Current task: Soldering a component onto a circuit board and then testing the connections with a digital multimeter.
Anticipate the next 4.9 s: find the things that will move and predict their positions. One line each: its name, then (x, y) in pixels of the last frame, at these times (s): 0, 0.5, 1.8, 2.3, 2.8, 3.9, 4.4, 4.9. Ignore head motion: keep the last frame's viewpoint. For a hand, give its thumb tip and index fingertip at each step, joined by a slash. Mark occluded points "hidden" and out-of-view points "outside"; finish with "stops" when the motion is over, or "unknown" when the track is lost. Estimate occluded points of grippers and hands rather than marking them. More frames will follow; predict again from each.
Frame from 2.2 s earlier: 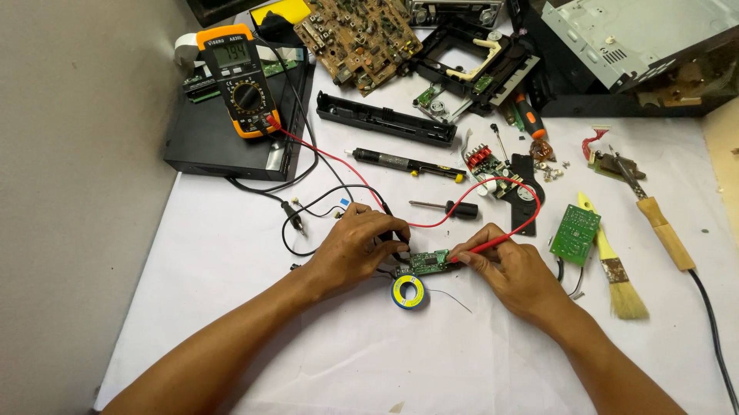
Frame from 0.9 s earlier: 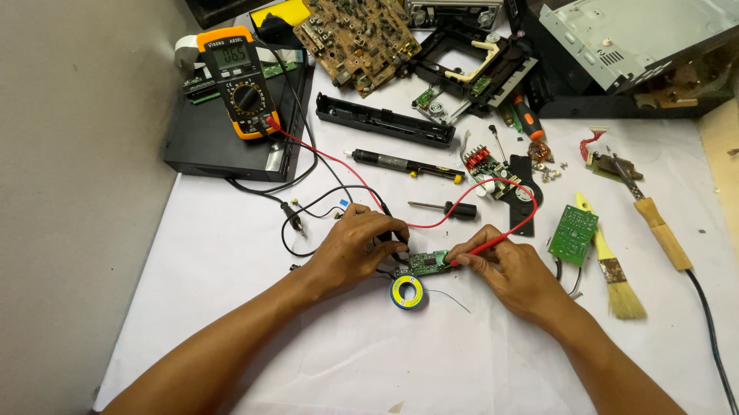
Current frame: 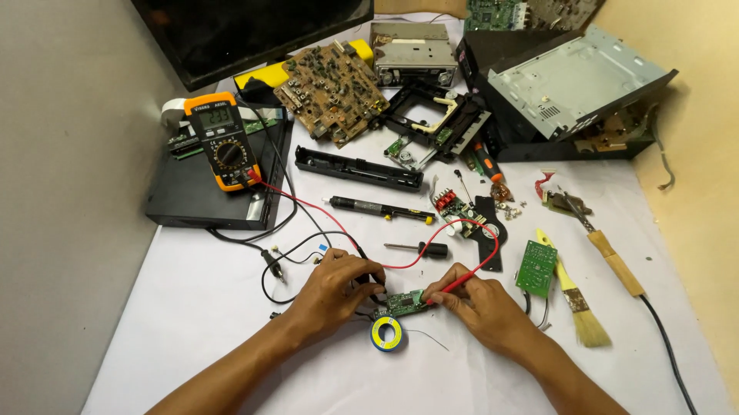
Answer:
small narrow green circuit board: (405, 303) (405, 303) (404, 301) (400, 285) stops
black multimeter probe: (369, 270) (369, 269) (368, 269) (362, 252) stops
left hand: (380, 286)/(382, 281) (381, 286)/(381, 281) (380, 285)/(381, 280) (380, 269)/(378, 262) stops
right hand: (438, 294)/(431, 296) (438, 294)/(431, 297) (434, 290)/(432, 292) (428, 287)/(426, 286) (431, 280)/(432, 278) (431, 278)/(437, 275) (435, 275)/(440, 271) (433, 279)/(437, 277)

